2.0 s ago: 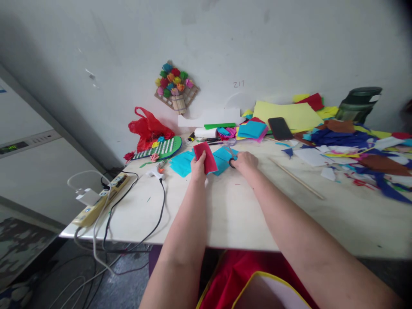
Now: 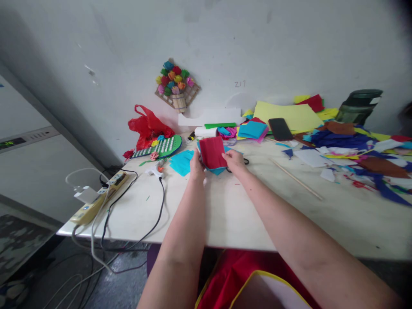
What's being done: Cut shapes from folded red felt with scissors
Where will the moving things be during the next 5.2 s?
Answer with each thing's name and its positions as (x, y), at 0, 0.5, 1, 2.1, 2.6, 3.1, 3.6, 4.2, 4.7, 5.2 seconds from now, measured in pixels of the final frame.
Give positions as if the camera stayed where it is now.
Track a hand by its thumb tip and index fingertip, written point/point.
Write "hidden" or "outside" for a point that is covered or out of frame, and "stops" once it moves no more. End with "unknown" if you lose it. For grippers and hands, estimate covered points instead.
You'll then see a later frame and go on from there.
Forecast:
red felt square: (213, 153) (212, 154) (213, 156) hidden (222, 151) stops
left hand: (197, 147)/(204, 153) (199, 149)/(201, 155) (202, 151)/(203, 155) (212, 155)/(206, 150) (218, 155)/(212, 151) (214, 156)/(211, 151) (214, 150)/(218, 156) (213, 151)/(214, 152) stops

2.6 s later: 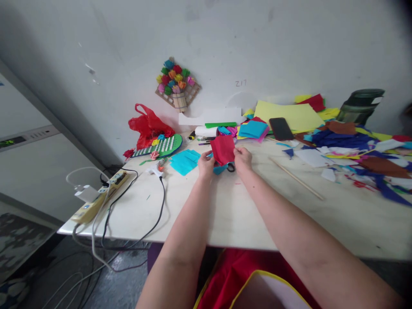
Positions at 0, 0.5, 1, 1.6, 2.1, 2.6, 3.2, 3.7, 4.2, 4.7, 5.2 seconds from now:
red felt square: (223, 150) (223, 151) (224, 150) (221, 148) (223, 150) (222, 151) (229, 153) (229, 152) (230, 153) stops
long folded blue strip: (218, 168) (218, 168) (218, 168) (218, 168) (218, 168) (218, 168) (218, 168) (218, 168) (218, 168) (218, 157) (218, 157)
stack of blue squares: (185, 162) (185, 162) (185, 162) (185, 162) (185, 162) (185, 162) (185, 151) (188, 157) (184, 160) stops
left hand: (219, 154)/(212, 150) (215, 156)/(212, 150) (215, 150)/(218, 156) (213, 150)/(215, 152) (214, 151)/(215, 153) (212, 152)/(215, 153) (186, 159)/(183, 151) (189, 159)/(184, 155) (220, 162)/(212, 159) (213, 168)/(212, 161) (212, 168)/(216, 164)

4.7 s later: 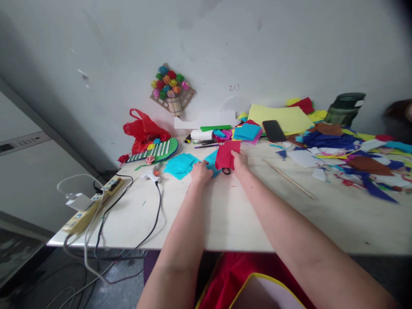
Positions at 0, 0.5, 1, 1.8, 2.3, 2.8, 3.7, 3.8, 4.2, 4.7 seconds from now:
red felt square: (227, 155) (228, 155) (230, 154) (220, 159) (217, 161) (208, 163) stops
black-handled scissors: (227, 170) (227, 170) (227, 170) (227, 170) (227, 170) (227, 170) (228, 161) (228, 161) (236, 155) (248, 164)
long folded blue strip: (212, 161) (213, 161) (213, 162) (206, 168) (220, 158) stops
left hand: (209, 171)/(208, 164) (208, 171)/(212, 167) (208, 163)/(206, 169) (200, 169)/(204, 167) unknown
right hand: (231, 151)/(230, 149) (233, 150)/(233, 149) (236, 150)/(236, 148) (223, 154)/(222, 152) (219, 156)/(218, 154) (228, 160)/(226, 159) (231, 166)/(231, 160) (231, 165)/(231, 159) (238, 160)/(239, 155) (227, 159)/(230, 159)

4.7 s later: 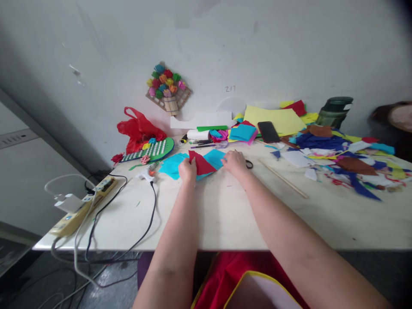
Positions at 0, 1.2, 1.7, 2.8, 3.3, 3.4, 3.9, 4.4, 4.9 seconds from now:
long folded blue strip: (215, 159) (227, 157) (224, 156) (226, 150) (232, 153) (232, 154) (228, 158) (237, 155) (237, 155)
right hand: (223, 159)/(226, 159) (247, 153)/(245, 148) (236, 159)/(238, 160) (251, 147)/(249, 146) (264, 151)/(259, 150) (264, 152)/(260, 149) (237, 148)/(235, 145) (211, 167)/(216, 160) (214, 164)/(221, 158)

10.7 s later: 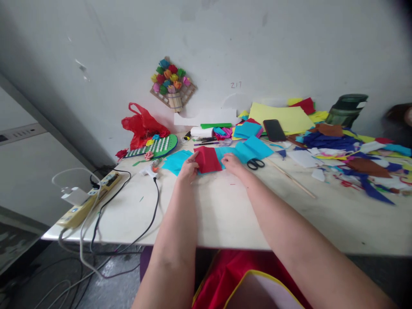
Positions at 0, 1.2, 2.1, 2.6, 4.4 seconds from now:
right hand: (223, 160)/(220, 163) (220, 163)/(220, 165) (221, 163)/(221, 165) (221, 163)/(221, 165) (205, 167)/(204, 160)

